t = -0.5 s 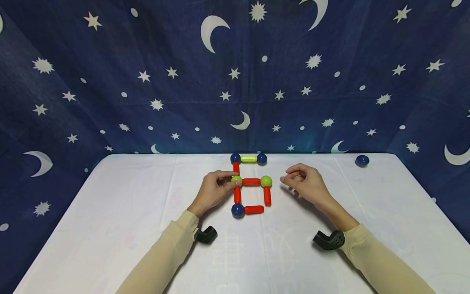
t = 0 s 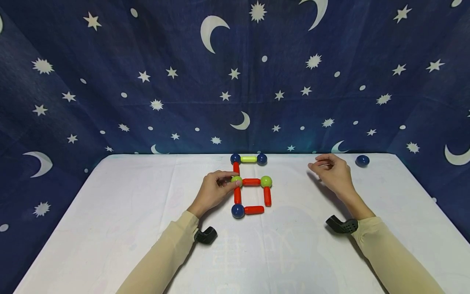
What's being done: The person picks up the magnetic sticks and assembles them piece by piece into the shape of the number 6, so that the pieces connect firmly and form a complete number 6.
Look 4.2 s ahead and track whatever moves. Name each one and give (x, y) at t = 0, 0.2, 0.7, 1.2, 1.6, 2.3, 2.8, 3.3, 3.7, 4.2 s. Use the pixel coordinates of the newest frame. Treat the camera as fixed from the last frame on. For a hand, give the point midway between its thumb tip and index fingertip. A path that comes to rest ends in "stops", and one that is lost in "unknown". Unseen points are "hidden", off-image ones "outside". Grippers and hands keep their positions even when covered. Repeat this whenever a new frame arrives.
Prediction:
dark blue magnetic ball: (362, 161) (362, 161) (362, 161) (362, 162) (360, 162) (336, 160) (307, 166) (286, 180) (277, 194) (274, 204)
right hand: (315, 162) (329, 158) (358, 153) (363, 159) (363, 159) (337, 157) (307, 164) (285, 180) (276, 196) (272, 207)

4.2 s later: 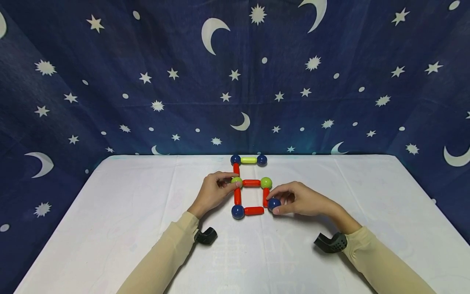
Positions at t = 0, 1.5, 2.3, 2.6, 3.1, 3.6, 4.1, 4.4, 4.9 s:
left hand: (241, 183) (241, 182) (241, 182) (241, 182) (241, 181) (242, 182) (242, 199) (244, 214) (242, 213)
right hand: (272, 208) (267, 207) (270, 180) stops

